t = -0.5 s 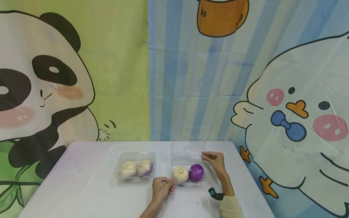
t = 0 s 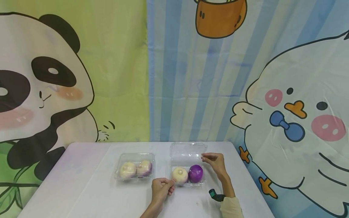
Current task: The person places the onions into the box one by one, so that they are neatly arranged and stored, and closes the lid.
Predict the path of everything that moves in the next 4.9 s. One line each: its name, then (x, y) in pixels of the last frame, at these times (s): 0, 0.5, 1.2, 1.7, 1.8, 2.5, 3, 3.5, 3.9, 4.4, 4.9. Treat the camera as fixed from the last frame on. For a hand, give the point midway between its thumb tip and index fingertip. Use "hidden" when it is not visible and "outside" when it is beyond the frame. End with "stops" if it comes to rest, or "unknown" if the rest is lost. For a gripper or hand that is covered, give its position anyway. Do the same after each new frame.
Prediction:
right hand: (201, 157) (204, 158) (203, 157) (203, 158) (203, 158) (202, 160) (201, 161) (201, 161) (203, 160) (204, 182) (202, 184)

